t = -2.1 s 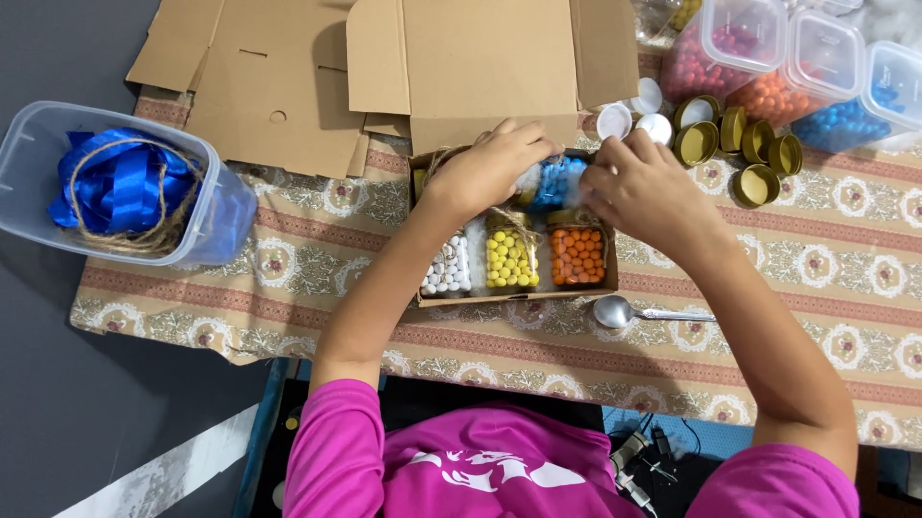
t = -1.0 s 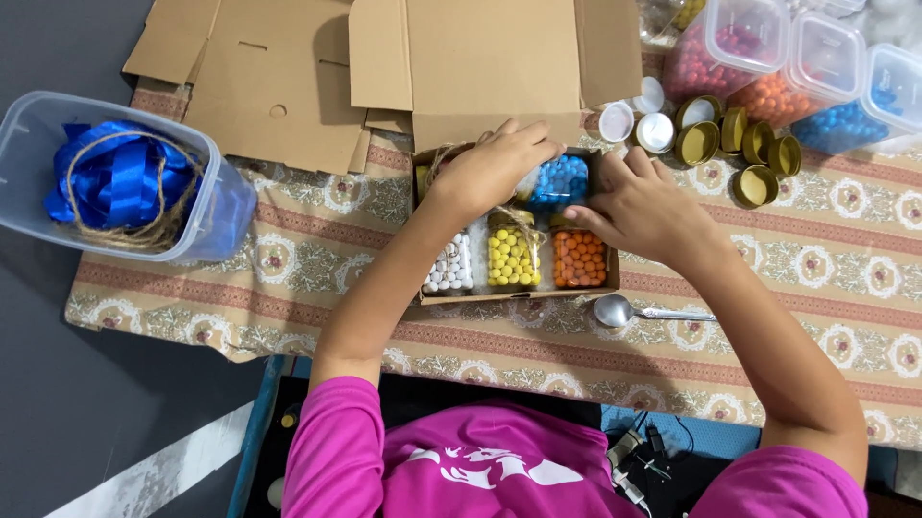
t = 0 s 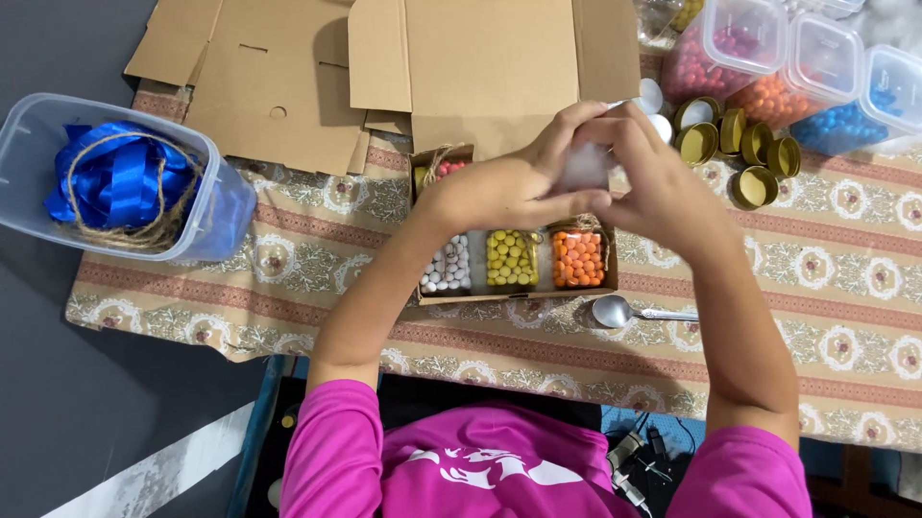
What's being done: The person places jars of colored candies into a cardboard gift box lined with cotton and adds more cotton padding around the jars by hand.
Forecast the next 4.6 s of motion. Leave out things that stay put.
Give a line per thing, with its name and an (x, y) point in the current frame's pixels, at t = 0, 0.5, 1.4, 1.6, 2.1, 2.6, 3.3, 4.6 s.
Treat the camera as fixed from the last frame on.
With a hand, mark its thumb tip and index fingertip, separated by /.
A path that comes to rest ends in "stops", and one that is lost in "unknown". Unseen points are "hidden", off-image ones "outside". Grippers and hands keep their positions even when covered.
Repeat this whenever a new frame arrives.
small white cotton tuft: (583, 170) (547, 197) (553, 200) (556, 198) (546, 203) (542, 215) (537, 219) (559, 208)
left hand: (593, 200)/(603, 108) (532, 201)/(527, 190) (539, 213)/(578, 140) (543, 194)/(587, 124) (527, 200)/(525, 187) (488, 197)/(496, 210) (505, 181)/(530, 151) (511, 191)/(523, 157)
right hand: (580, 187)/(584, 141) (570, 211)/(562, 195) (553, 206)/(557, 190) (556, 201)/(560, 175) (568, 204)/(564, 190) (539, 236)/(560, 224) (529, 243)/(555, 223) (667, 187)/(671, 178)

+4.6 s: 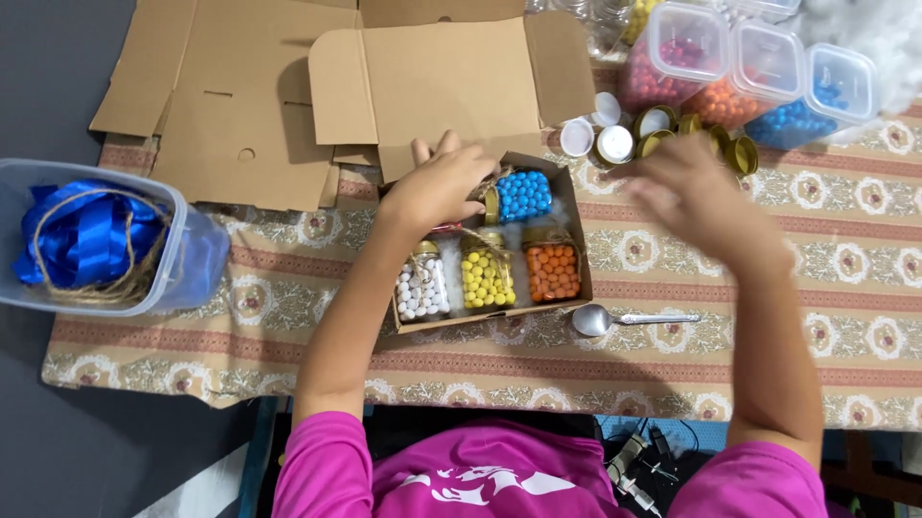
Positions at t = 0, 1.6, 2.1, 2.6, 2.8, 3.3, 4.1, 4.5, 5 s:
large white cotton wad: hidden hidden (720, 205) (800, 233) (805, 241) (719, 225) stops
fluffy white cotton ball: hidden hidden hidden hidden hidden (771, 165) (541, 158) (498, 175) (483, 157)
left hand: (481, 210)/(489, 176) (448, 219)/(462, 161) (650, 232)/(733, 128) (720, 203)/(760, 181) (749, 210)/(803, 114) (745, 176)/(773, 156) (530, 220)/(535, 145) (482, 192)/(489, 161) (444, 172)/(444, 167)

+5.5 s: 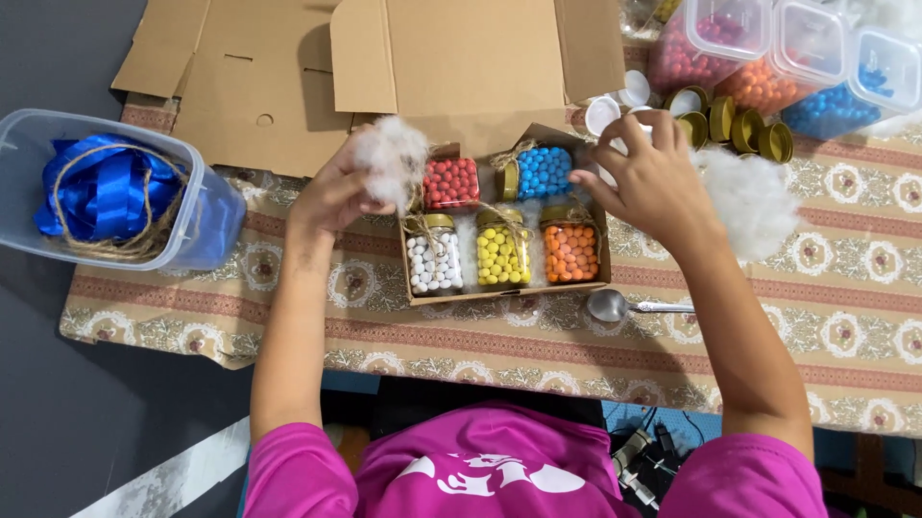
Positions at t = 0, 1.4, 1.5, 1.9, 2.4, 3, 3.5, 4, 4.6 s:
fluffy white cotton ball: (390, 158) (405, 164) (399, 162) (417, 145) (487, 161) (490, 179) (491, 183) stops
left hand: (382, 171)/(388, 126) (392, 173)/(398, 122) (385, 180)/(403, 121) (394, 167)/(404, 136) (487, 166)/(477, 153) (392, 121)/(404, 102) (365, 147)/(388, 144) (373, 153)/(394, 142) (379, 155)/(399, 142)
right hand: (579, 175)/(603, 162) (565, 204)/(588, 177) (583, 188)/(593, 156) (596, 156)/(599, 148) (506, 168)/(490, 155) (542, 179)/(490, 191) (493, 185)/(495, 161) (476, 204)/(498, 194) (512, 182)/(512, 153)

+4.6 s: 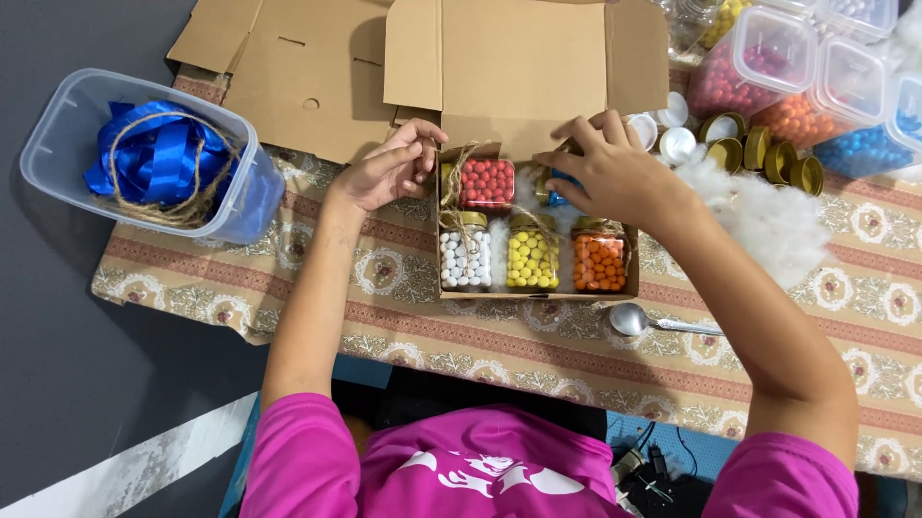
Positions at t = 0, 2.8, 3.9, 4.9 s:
left hand: (419, 146)/(439, 136) (427, 159)/(445, 147) (423, 158)/(444, 144) (468, 231)/(459, 207)

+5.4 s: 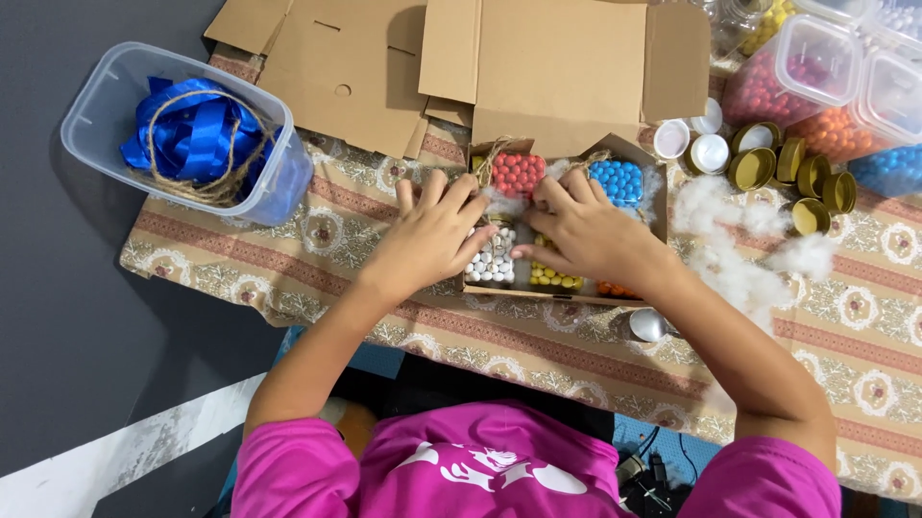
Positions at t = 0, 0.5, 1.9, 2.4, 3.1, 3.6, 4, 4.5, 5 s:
thin white cotton wisp: hidden hidden hidden hidden (762, 224) (633, 191) (500, 207) (504, 209) (530, 215)
left hand: (492, 230)/(479, 206) (492, 223)/(476, 199) (488, 227)/(470, 206) (496, 215)/(484, 195) (535, 246)/(532, 204) (530, 224)/(550, 175) (478, 206)/(483, 192) (493, 214)/(471, 213) (518, 211)/(518, 196)
right hand: (517, 251)/(537, 223) (514, 247)/(540, 216) (508, 256)/(529, 215) (733, 205)/(739, 179) (771, 232)/(754, 213) (640, 216)/(655, 178) (525, 209)/(530, 204) (547, 218)/(532, 211) (846, 224)/(820, 210)

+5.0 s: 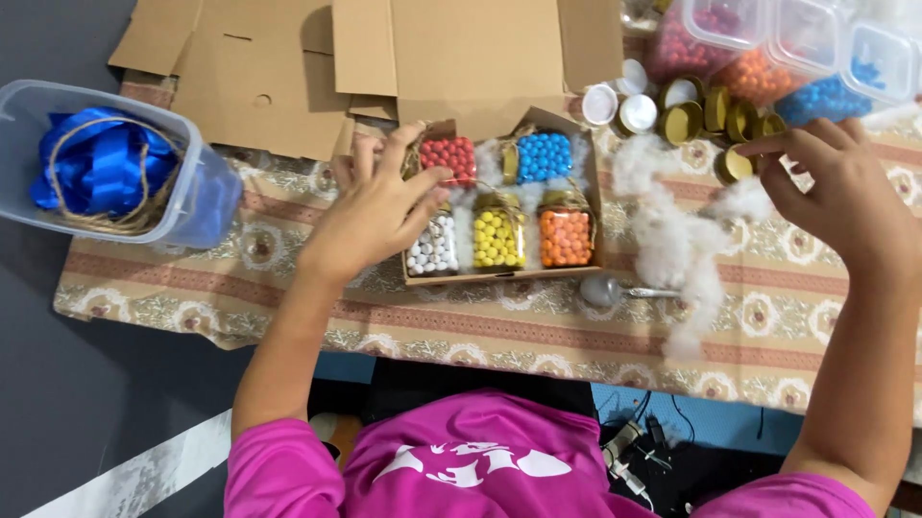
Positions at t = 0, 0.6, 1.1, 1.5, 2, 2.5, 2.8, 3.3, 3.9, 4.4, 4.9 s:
wispy white cotton clump: (640, 165) (666, 154) (637, 155) (470, 154) (354, 202) (362, 219) (358, 224) (368, 228) (428, 208) (449, 202) (514, 200)
left hand: (442, 194)/(446, 181) (509, 210)/(513, 174) (619, 173)/(626, 139) (455, 173)/(478, 138) (342, 213)/(342, 192) (345, 226)/(349, 208) (342, 228)/(345, 214) (351, 233)/(356, 217) (409, 225)/(416, 204) (433, 221)/(433, 201) (531, 237)/(559, 169)
right hand: (764, 160)/(739, 151) (692, 166)/(683, 150) (650, 172)/(653, 133) (598, 111)/(606, 105) (450, 208)/(472, 199) (456, 211)/(462, 203) (460, 217)/(478, 199) (465, 228)/(488, 212) (466, 237)/(487, 216) (534, 225)/(533, 196) (732, 221)/(724, 182)

